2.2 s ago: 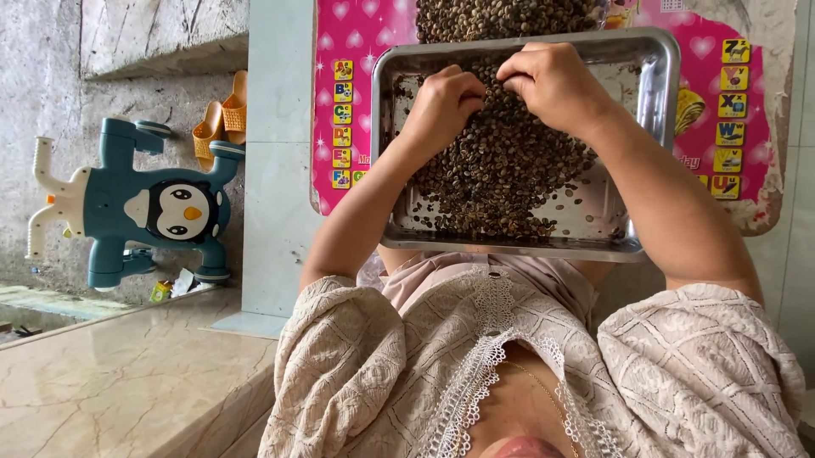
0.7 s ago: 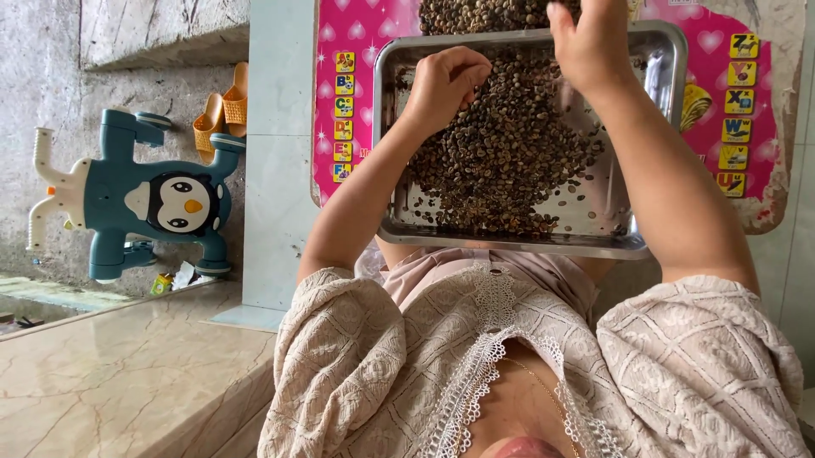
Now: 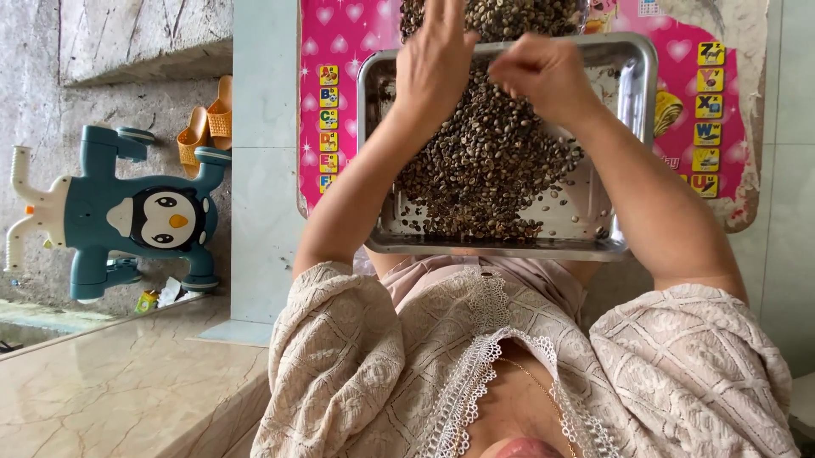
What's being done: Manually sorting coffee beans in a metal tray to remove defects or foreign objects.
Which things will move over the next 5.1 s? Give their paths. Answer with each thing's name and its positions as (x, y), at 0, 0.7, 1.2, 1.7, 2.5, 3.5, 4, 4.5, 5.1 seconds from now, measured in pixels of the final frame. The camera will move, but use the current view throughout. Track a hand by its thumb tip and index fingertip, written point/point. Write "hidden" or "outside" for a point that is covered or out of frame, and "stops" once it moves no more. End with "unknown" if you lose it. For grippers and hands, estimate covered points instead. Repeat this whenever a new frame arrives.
left hand: (470, 33)/(459, 7) (460, 87)/(468, 79) (465, 34)/(474, 41) (470, 145)/(450, 126) (466, 101)/(468, 96) (471, 107)/(469, 105) (466, 25)/(461, 28) (475, 159)/(463, 143) (467, 128)/(470, 122)
right hand: (500, 64)/(495, 68) (486, 129)/(487, 121) (492, 92)/(494, 97) (506, 45)/(499, 48) (498, 69)/(500, 73) (495, 92)/(492, 87) (523, 14)/(531, 20) (492, 93)/(491, 94) (510, 175)/(503, 164)

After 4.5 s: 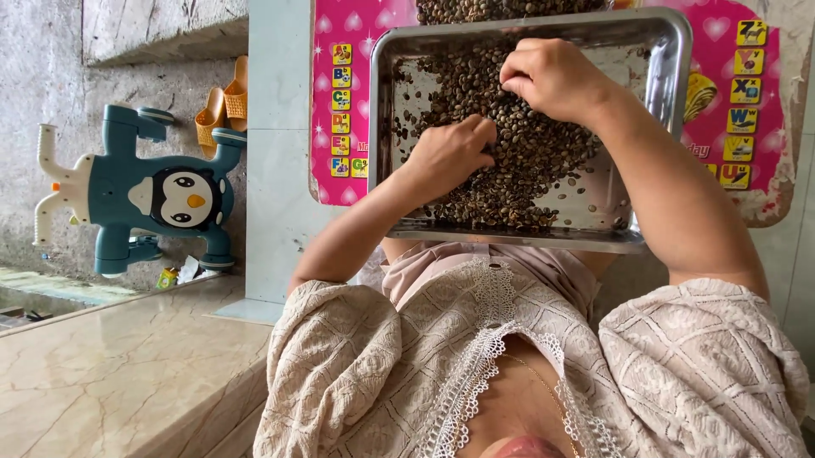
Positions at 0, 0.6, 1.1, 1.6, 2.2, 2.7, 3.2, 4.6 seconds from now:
left hand: (490, 150)/(478, 134) (484, 118)/(487, 112) (496, 148)/(491, 149) (469, 22)/(472, 31) (468, 149)/(456, 128) (460, 97)/(474, 71) (466, 9)/(464, 9) (469, 63)/(458, 43)
right hand: (511, 81)/(509, 82) (527, 168)/(520, 157) (524, 88)/(523, 94) unknown

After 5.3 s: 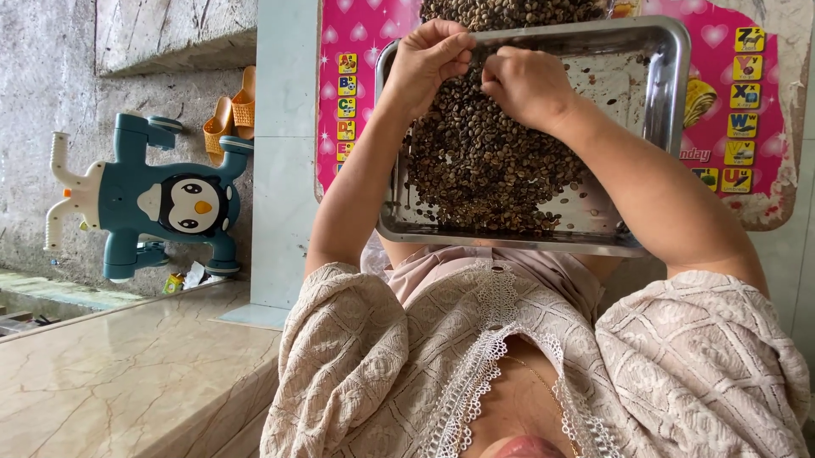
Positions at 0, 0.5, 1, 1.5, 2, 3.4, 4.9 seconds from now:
left hand: (463, 41)/(464, 36) (477, 82)/(477, 72) (479, 50)/(484, 58) (467, 57)/(459, 68) (481, 65)/(485, 59) (468, 72)/(477, 75) (480, 29)/(489, 25)
right hand: (488, 81)/(495, 82) (495, 71)/(503, 76) (519, 7)/outside (499, 81)/(488, 78) (532, 5)/outside outside (528, 3)/(526, 4)

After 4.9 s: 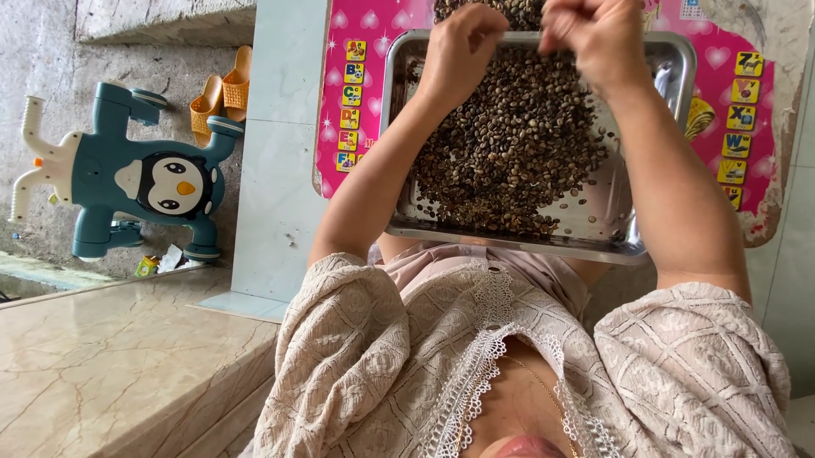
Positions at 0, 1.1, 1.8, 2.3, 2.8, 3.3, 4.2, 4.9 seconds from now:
left hand: (495, 33)/(505, 29) (514, 77)/(517, 68) (510, 42)/(514, 28) (500, 30)/(499, 42) (509, 60)/(512, 65) (487, 46)/(481, 52) (494, 37)/(493, 38) (467, 102)/(462, 90)

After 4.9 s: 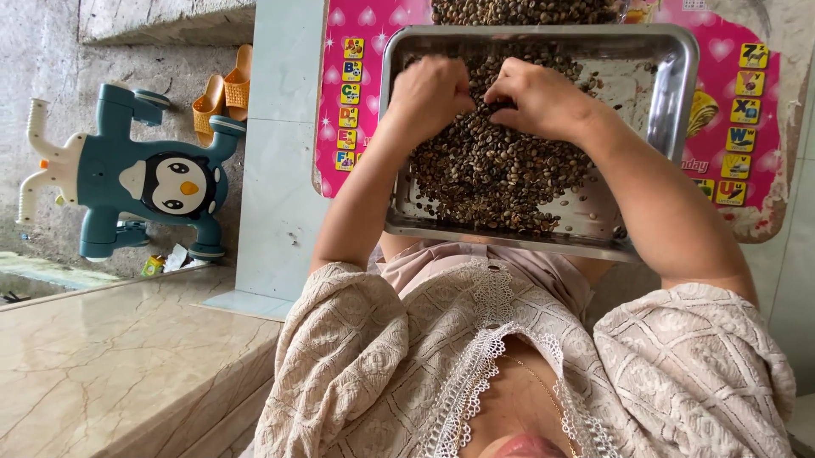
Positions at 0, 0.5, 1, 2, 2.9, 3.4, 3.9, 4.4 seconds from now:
left hand: (466, 103)/(461, 91) (468, 129)/(468, 124) (472, 68)/(463, 61) (491, 16)/(495, 22) (457, 106)/(461, 109) (487, 17)/(489, 10) (448, 59)/(446, 62) (473, 11)/(473, 16)
right hand: (497, 114)/(489, 101) (496, 70)/(496, 76) (532, 25)/(523, 37) (471, 106)/(467, 107) unknown

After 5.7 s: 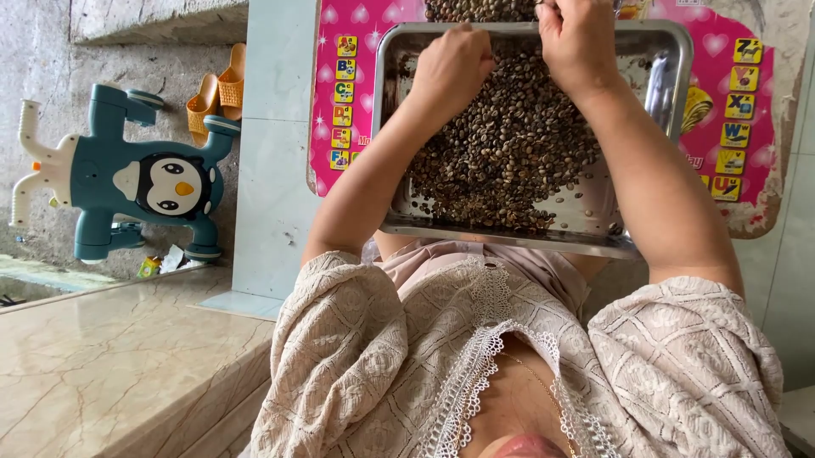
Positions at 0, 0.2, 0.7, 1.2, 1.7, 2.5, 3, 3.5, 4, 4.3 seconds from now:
left hand: (483, 62)/(476, 53) (471, 66)/(475, 70) (465, 22)/outside (477, 61)/(478, 59) (482, 54)/(485, 62) outside (484, 89)/(490, 87) (489, 51)/(494, 54) (492, 37)/(496, 15) (481, 97)/(485, 71)
right hand: (540, 7)/(535, 5) (533, 23)/(522, 26) (507, 67)/(516, 74) (539, 19)/(533, 12) (506, 101)/(506, 87) (531, 5)/outside (508, 100)/(503, 92) (499, 76)/(495, 70) outside (537, 57)/(527, 45)

